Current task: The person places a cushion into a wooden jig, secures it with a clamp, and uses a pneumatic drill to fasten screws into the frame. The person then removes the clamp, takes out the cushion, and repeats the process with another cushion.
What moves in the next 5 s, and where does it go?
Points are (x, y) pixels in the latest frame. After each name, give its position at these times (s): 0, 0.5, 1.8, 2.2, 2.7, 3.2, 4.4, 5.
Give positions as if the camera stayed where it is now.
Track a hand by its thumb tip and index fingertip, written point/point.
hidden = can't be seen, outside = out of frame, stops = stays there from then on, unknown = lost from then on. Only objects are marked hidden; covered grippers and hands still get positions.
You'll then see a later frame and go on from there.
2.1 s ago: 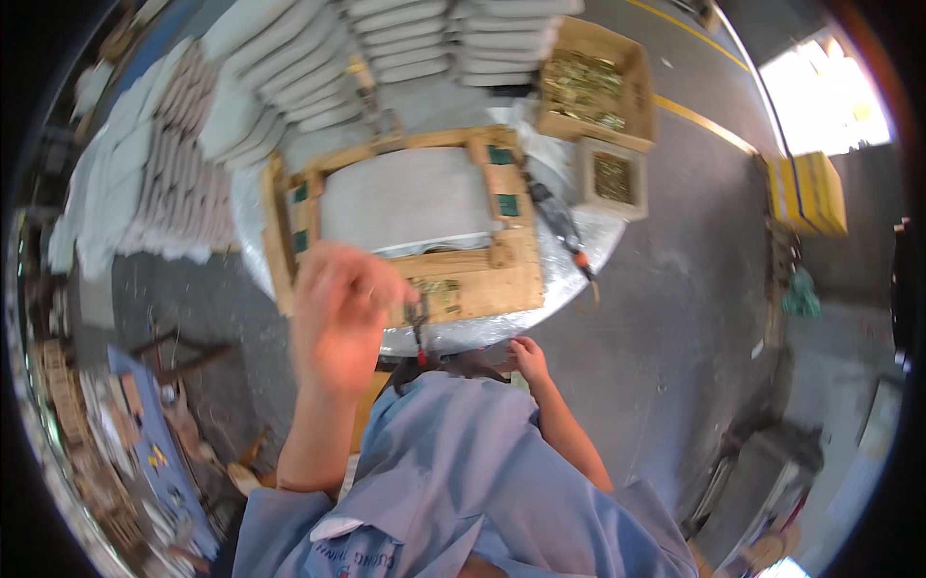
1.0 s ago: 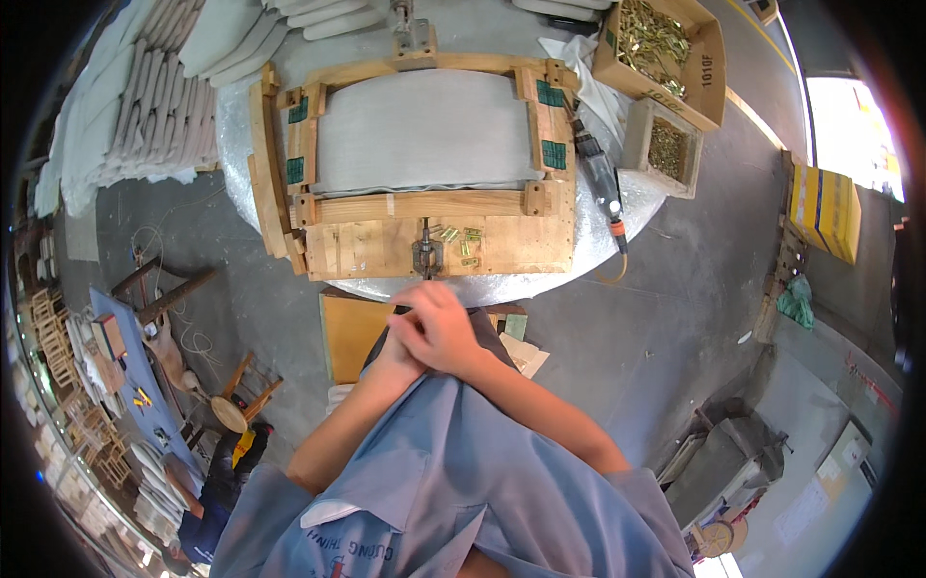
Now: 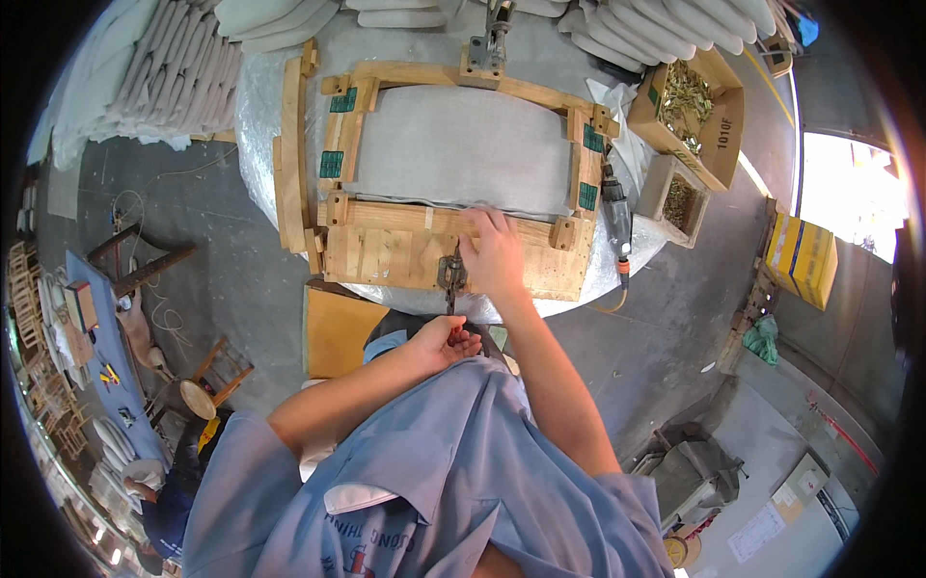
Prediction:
left hand: (462, 316)/(460, 326) (466, 313)/(456, 330) (460, 318)/(444, 338) (461, 309)/(445, 329) (459, 313)/(444, 329) (464, 308)/(447, 328) (422, 274)/(455, 283) (387, 139)/(381, 126)
right hand: (464, 239)/(465, 222) (500, 243)/(493, 214) (505, 254)/(506, 223) (510, 250)/(529, 223) (505, 296)/(521, 279) (483, 323)/(490, 314) (416, 232)/(425, 229) (411, 223)/(418, 214)

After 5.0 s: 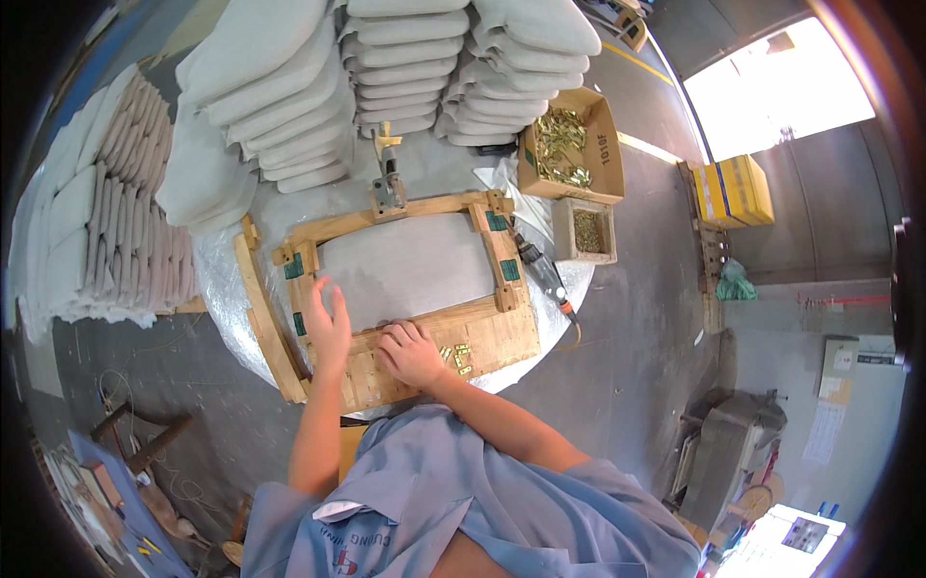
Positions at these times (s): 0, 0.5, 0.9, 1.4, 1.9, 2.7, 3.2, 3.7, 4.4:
curved wooden bar with holes: (265, 315) (265, 315) (265, 315) (265, 315) (265, 315) (265, 315) (276, 314) (303, 328) (418, 222)
yellow-handled toggle clamp: (388, 176) (388, 176) (388, 176) (388, 176) (388, 176) (369, 193) (373, 186) stops
left hand: (338, 291)/(328, 281) (338, 257)/(320, 230) (341, 249)/(327, 229) (345, 242)/(331, 235) (343, 227)/(331, 224) (325, 234)/(321, 226) (286, 342)/(264, 339) (281, 385)/(258, 365) (399, 238)/(395, 216)
right hand: (381, 350)/(383, 341) (456, 238)/(461, 210) (451, 234)/(452, 209) (435, 217)/(442, 214) (435, 194)/(438, 195) (347, 121)/(364, 122) (357, 116)/(377, 115) stops

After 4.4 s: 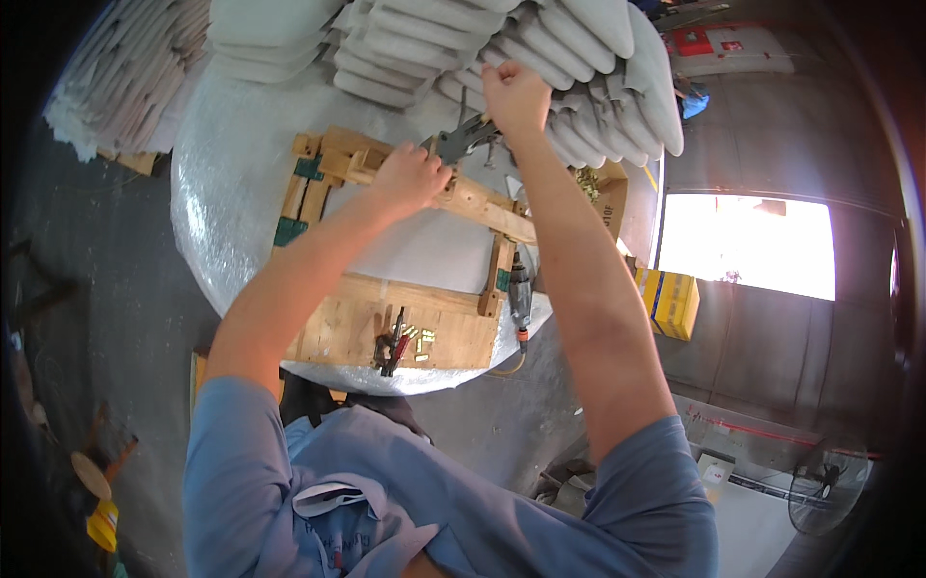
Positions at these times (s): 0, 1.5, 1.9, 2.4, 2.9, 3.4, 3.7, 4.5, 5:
curved wooden bar with holes: (451, 194) (426, 178) (425, 183) (422, 184) (410, 181) (411, 186) (418, 180) (418, 198) (443, 191)
left hand: (430, 198)/(440, 175) (364, 159)/(349, 113) (353, 183)/(344, 149) (348, 186)/(344, 150) (345, 187)/(344, 153) (340, 188)/(339, 150) (336, 181)/(325, 135) (290, 194)/(266, 160) (301, 193)/(278, 168)
right hand: (486, 68)/(495, 81) (489, 67)/(500, 83) (486, 65)/(499, 79) (488, 53)/(491, 62) (475, 75)/(468, 81) (459, 85)/(459, 95) (493, 104)/(493, 112) (503, 253)/(506, 257) (493, 241)/(506, 238)

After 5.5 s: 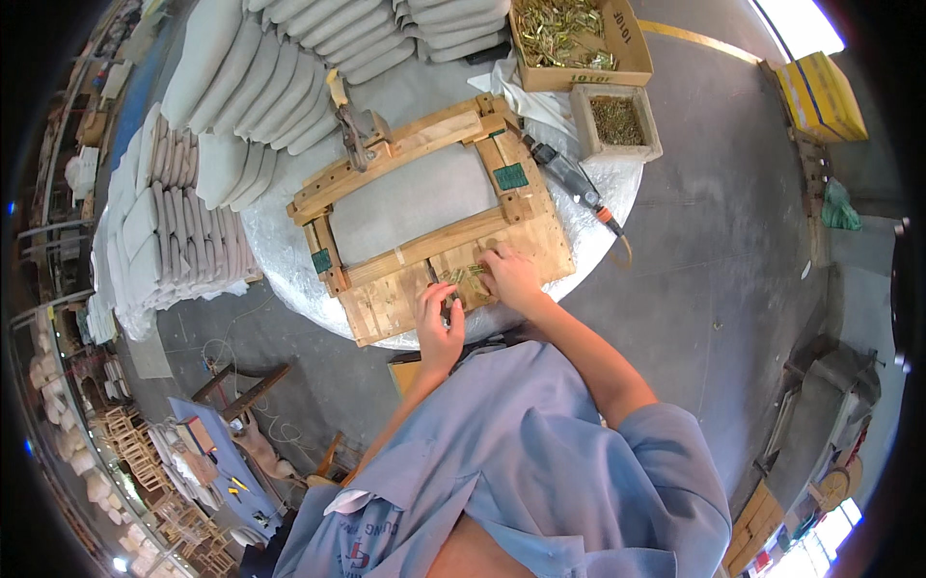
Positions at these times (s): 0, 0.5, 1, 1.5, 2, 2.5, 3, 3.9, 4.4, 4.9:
small brass bracket: hidden (473, 265) (499, 236) (499, 239) (497, 236) (496, 235) (496, 234) (509, 234) (506, 236) (472, 185)
left hand: (455, 302)/(451, 289) (452, 279)/(449, 271) (468, 272)/(468, 264) (469, 267)/(463, 262) (472, 263)/(461, 265) (471, 264)/(461, 263) (482, 270)/(478, 263) (332, 222)/(330, 227) (329, 223)/(325, 227) (344, 232)/(327, 225)
right hand: (482, 280)/(482, 263) (482, 270)/(487, 264) (498, 242)/(503, 241) (500, 241)/(505, 241) (501, 242)/(505, 242) (501, 242)/(504, 241) (498, 241)/(503, 241) (511, 241)/(512, 240) (511, 243)/(511, 243) (482, 189)/(484, 183)

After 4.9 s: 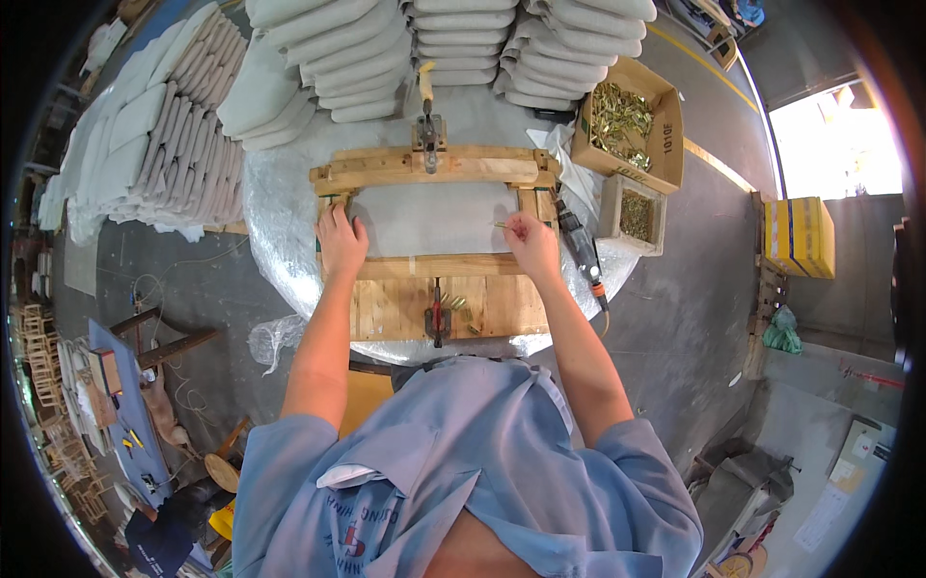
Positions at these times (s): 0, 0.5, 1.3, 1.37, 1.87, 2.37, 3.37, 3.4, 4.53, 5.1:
pneumatic screwdriver: (579, 246) (579, 246) (579, 246) (579, 246) (579, 246) (578, 256) (520, 372) (516, 371) (401, 315) (437, 321)
small brass bracket: (501, 225) (510, 207) (516, 197) (517, 196) hidden hidden hidden hidden hidden hidden
left hand: (356, 220)/(342, 206) (357, 219)/(345, 205) (356, 218)/(348, 211) (356, 218)/(349, 211) (359, 220)/(351, 212) (376, 248)/(370, 243) (485, 313)/(522, 321) (483, 313)/(520, 322) (357, 312)/(346, 289) (354, 314)/(348, 291)
right hand: (508, 232)/(512, 227) (517, 211)/(527, 204) (518, 205)/(524, 206) (518, 204)/(526, 204) (570, 266)/(598, 244) (566, 278)/(585, 273) (490, 377)/(535, 302) (487, 376)/(528, 303) (383, 322)/(386, 283) (417, 325)/(426, 286)

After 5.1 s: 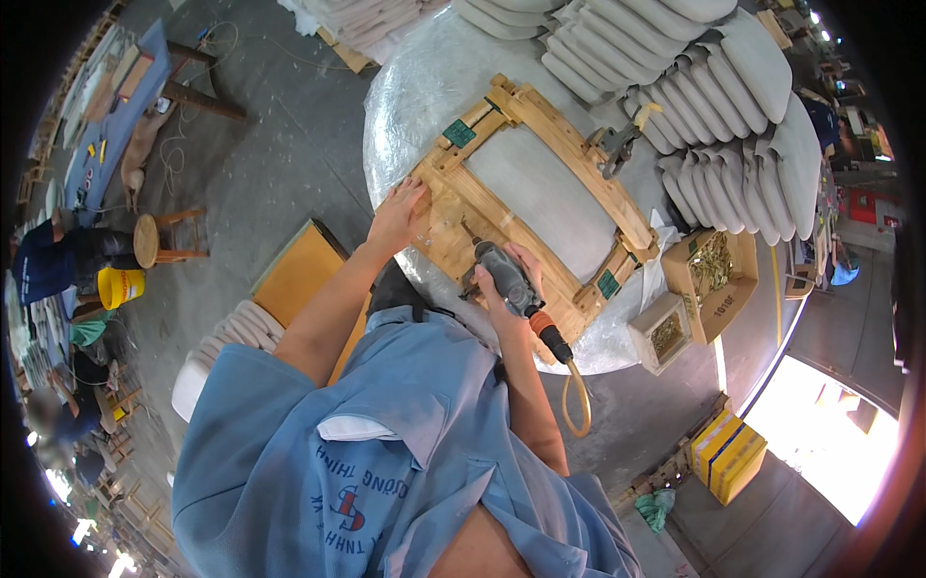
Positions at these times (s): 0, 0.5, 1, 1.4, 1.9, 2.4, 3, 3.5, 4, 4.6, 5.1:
pneumatic screwdriver: (509, 283) (502, 295) (556, 343) (541, 321) (531, 303) (563, 325) (591, 334) (623, 361) (686, 356) (697, 319) (692, 304)
left hand: (410, 209)/(423, 187) (421, 201)/(424, 186) (449, 221)/(462, 243) (439, 234)/(420, 257) (420, 236)/(427, 246) (462, 235)/(468, 238) (450, 242)/(453, 250) (490, 260)/(485, 273) (555, 235)/(548, 251) (576, 259)/(596, 249) (586, 257)/(599, 250)
right hand: (478, 269)/(513, 246) (468, 278)/(500, 254) (517, 323)/(553, 297) (503, 307)/(532, 281) (496, 289)/(520, 270) (524, 305)/(553, 283) (546, 311)/(565, 290) (572, 346)/(590, 320) (648, 344)/(659, 336) (652, 301)/(675, 305) (648, 287)/(670, 293)

